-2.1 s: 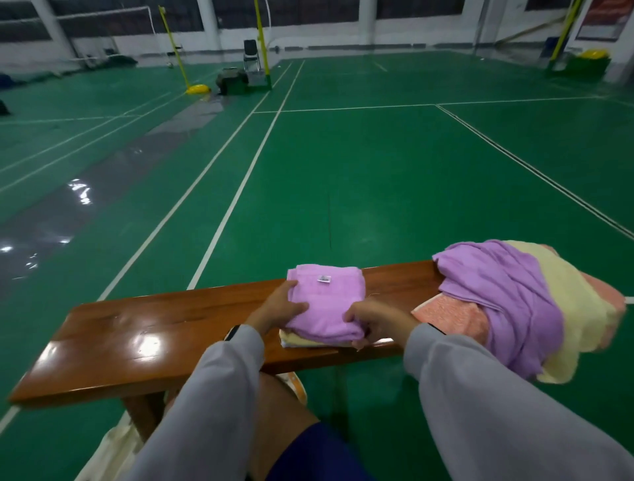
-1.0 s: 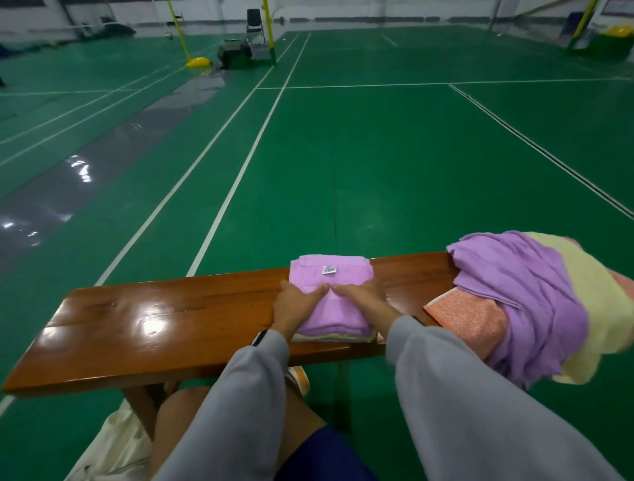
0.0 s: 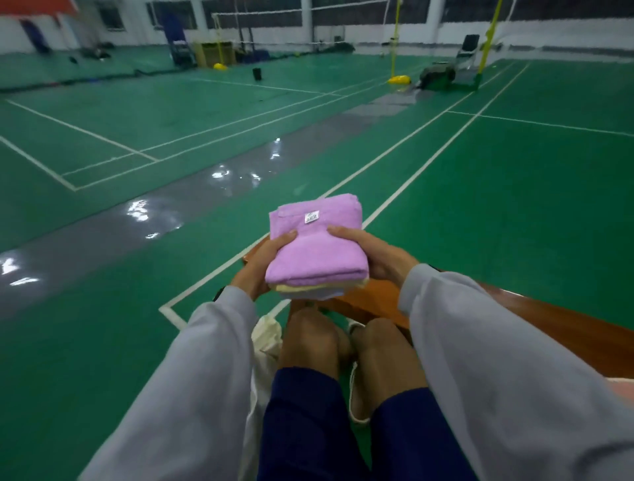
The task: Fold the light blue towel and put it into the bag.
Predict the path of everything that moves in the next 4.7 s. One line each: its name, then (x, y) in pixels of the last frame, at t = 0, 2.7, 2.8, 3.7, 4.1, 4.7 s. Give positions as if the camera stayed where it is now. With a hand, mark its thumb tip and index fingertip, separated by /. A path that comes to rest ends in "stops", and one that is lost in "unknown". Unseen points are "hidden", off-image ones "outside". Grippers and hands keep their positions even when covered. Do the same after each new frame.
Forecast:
stack of folded towels with purple top: (317, 246) (198, 427) (207, 430) (197, 442) (192, 454) (179, 460)
cream duffel bag: (263, 362) (263, 362) (263, 362) (201, 353) (209, 365) (214, 374)
left hand: (298, 234)/(305, 243) (203, 472)/(180, 478) (209, 469)/(183, 476) (179, 460)/(154, 466) (196, 470)/outside outside

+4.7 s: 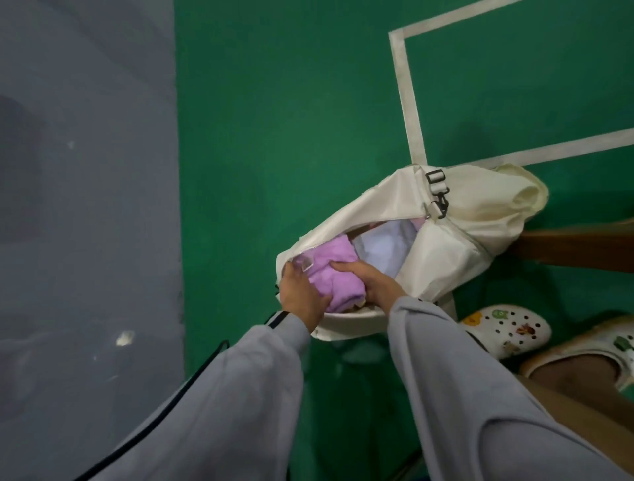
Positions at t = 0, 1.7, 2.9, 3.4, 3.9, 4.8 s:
stack of folded towels with purple top: (328, 275) (350, 281) hidden (341, 291) (347, 287) (347, 278)
left hand: (319, 304)/(300, 303) (346, 326)/(364, 280) unknown
right hand: (331, 265)/(330, 272) (339, 324)/(334, 302) unknown

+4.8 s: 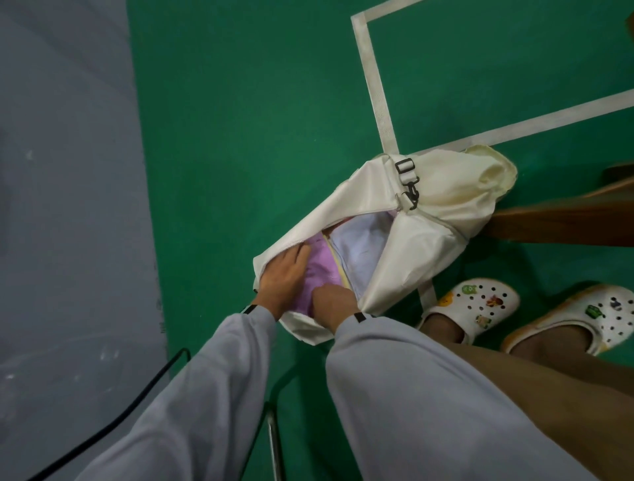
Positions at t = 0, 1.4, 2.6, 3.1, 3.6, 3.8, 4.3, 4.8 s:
cream duffel bag: (386, 233) (386, 233) (378, 239) (372, 236) (378, 251) (378, 255) (374, 259) (419, 326)
left hand: (301, 274)/(304, 254) (327, 242)/(304, 235) (355, 213)/(349, 198) (365, 256)/(366, 245) (337, 232)/(358, 211) (330, 246)/(353, 227) (351, 252)/(357, 241) (521, 210)/(545, 200)
right hand: (317, 302)/(317, 300) (323, 309)/(325, 304) (407, 222)/(410, 205) (387, 245)/(388, 230) (386, 287)/(398, 274) (376, 300)/(387, 277) (381, 274)/(376, 247) (550, 281)/(552, 228)

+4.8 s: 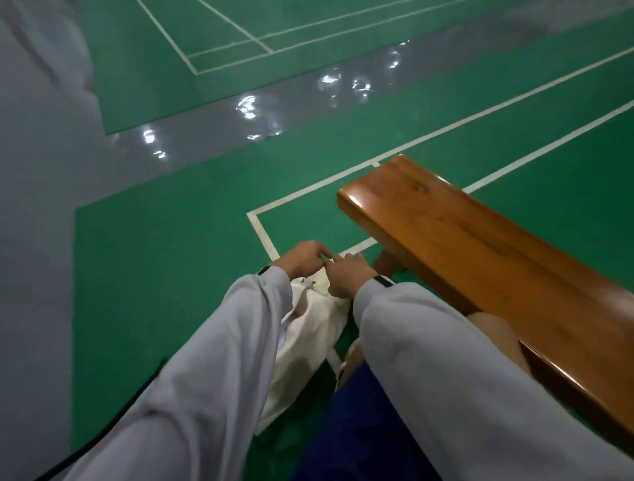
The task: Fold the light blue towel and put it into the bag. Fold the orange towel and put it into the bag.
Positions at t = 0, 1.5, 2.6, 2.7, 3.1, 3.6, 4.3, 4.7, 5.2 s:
left hand: (318, 263)/(328, 260) outside outside outside outside outside outside outside outside
right hand: (333, 281)/(331, 266) outside outside outside outside outside outside outside outside

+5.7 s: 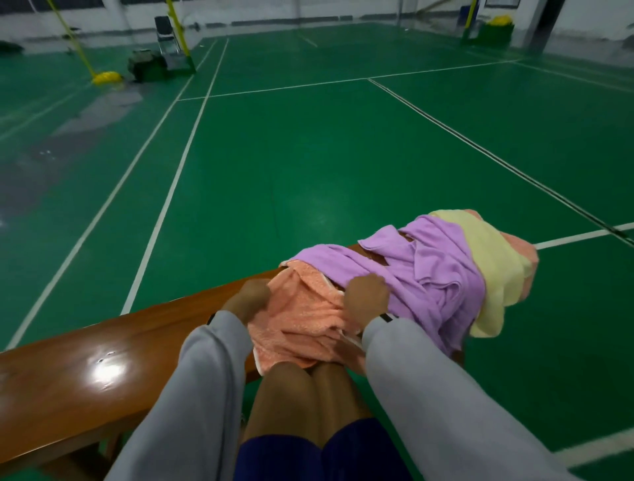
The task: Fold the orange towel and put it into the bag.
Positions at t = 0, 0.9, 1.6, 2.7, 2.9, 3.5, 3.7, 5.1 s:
orange towel: (300, 319) (270, 219) (227, 212) (248, 212) (249, 209) (249, 210) (254, 211) (230, 185)
loose purple towel: (416, 278) (358, 283) stops
left hand: (273, 297)/(277, 299) (210, 174)/(213, 169) (132, 132)/(131, 134) (120, 154)/(130, 161) (120, 145)/(129, 153) (122, 149)/(125, 159) (157, 156)/(150, 155) (120, 127)/(126, 137)
right hand: (351, 287)/(359, 292) (308, 136)/(307, 154) (280, 132)/(285, 139) (323, 128)/(319, 134) (331, 129)/(326, 138) (324, 159)/(334, 148) (303, 135)/(331, 140) (314, 118)/(306, 122)

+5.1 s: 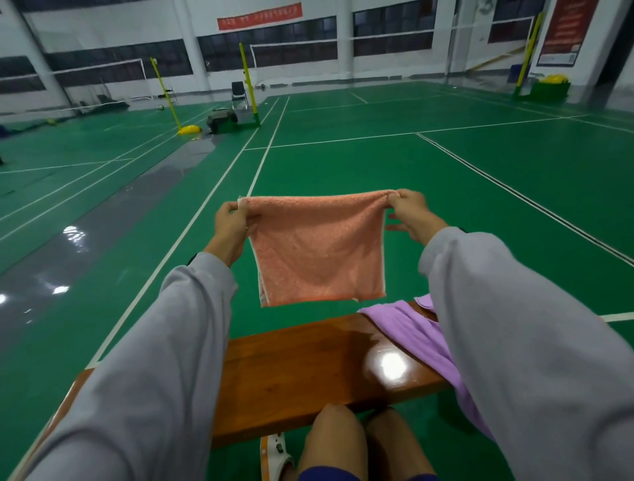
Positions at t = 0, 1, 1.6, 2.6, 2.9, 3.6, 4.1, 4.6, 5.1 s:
orange towel: (319, 249) (341, 387) (335, 361) (311, 362) (288, 366) (302, 357) (304, 361) (307, 353) (307, 352)
loose purple towel: (418, 340) (418, 340) (418, 340) (418, 340) (418, 340) (418, 340) (418, 340) (418, 340) (504, 329)
left hand: (246, 203)/(248, 210) (268, 373)/(265, 383) (265, 329)/(264, 336) (286, 348)/(276, 357) (259, 336)/(286, 352) (282, 369)/(278, 350) (303, 353)/(300, 334) (308, 343)/(301, 327) (400, 339)/(397, 350)
right hand: (390, 200)/(384, 203) (412, 373)/(410, 367) (385, 312)/(388, 321) (332, 331)/(343, 317) (272, 345)/(281, 343) (315, 338)/(330, 341) (308, 348)/(315, 327) (310, 339)/(316, 320) (418, 337)/(427, 322)

